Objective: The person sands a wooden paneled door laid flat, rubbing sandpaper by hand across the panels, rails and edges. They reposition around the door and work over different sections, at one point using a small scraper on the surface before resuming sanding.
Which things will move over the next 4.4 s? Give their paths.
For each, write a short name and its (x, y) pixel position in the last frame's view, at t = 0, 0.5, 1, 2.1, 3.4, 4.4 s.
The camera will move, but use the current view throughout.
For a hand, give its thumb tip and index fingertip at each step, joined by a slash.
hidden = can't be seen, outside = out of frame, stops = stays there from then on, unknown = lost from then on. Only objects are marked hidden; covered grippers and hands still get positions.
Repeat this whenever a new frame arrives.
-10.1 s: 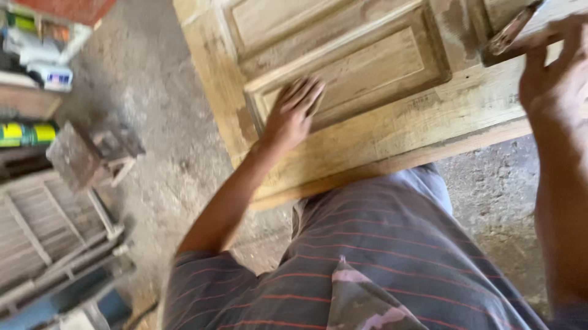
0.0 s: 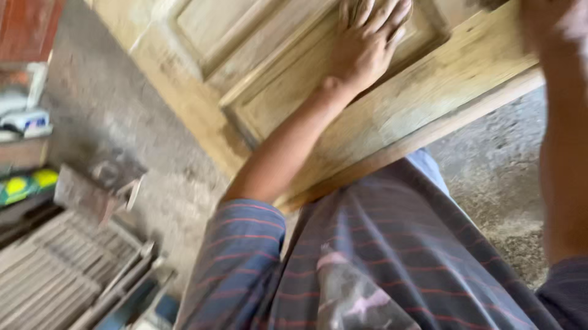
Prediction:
small folded piece of sandpaper: hidden (384, 63) (236, 116) (385, 111) outside hidden
left hand: (406, 19)/outside (391, 77)/(400, 62) (239, 112)/(243, 115) (373, 108)/(369, 110) (359, 84)/(339, 73) (361, 88)/(344, 78)

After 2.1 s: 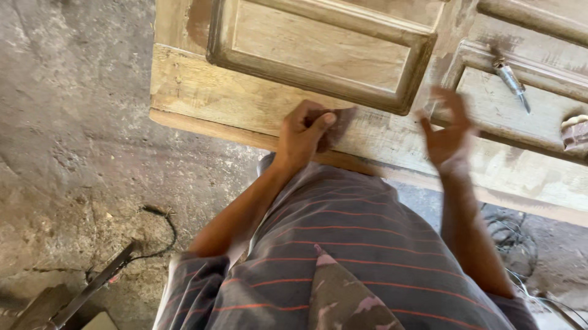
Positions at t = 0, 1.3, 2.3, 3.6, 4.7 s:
small folded piece of sandpaper: (336, 126) (447, 108) hidden hidden hidden
left hand: (332, 117)/(328, 115) (341, 92)/(340, 70) (339, 96)/(339, 77) (336, 91)/(336, 74) (331, 85)/(334, 69)
right hand: (417, 115)/(434, 93) (446, 98)/(450, 102) (438, 95)/(449, 97) (436, 90)/(446, 92) (434, 65)/(441, 70)

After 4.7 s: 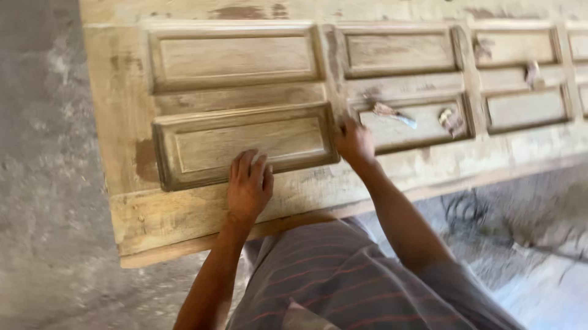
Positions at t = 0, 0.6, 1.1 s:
left hand: (269, 168)/(265, 156) (267, 168)/(265, 157) (320, 180)/(313, 157)
right hand: (335, 123)/(342, 124) (332, 125)/(338, 125) (310, 179)/(312, 170)

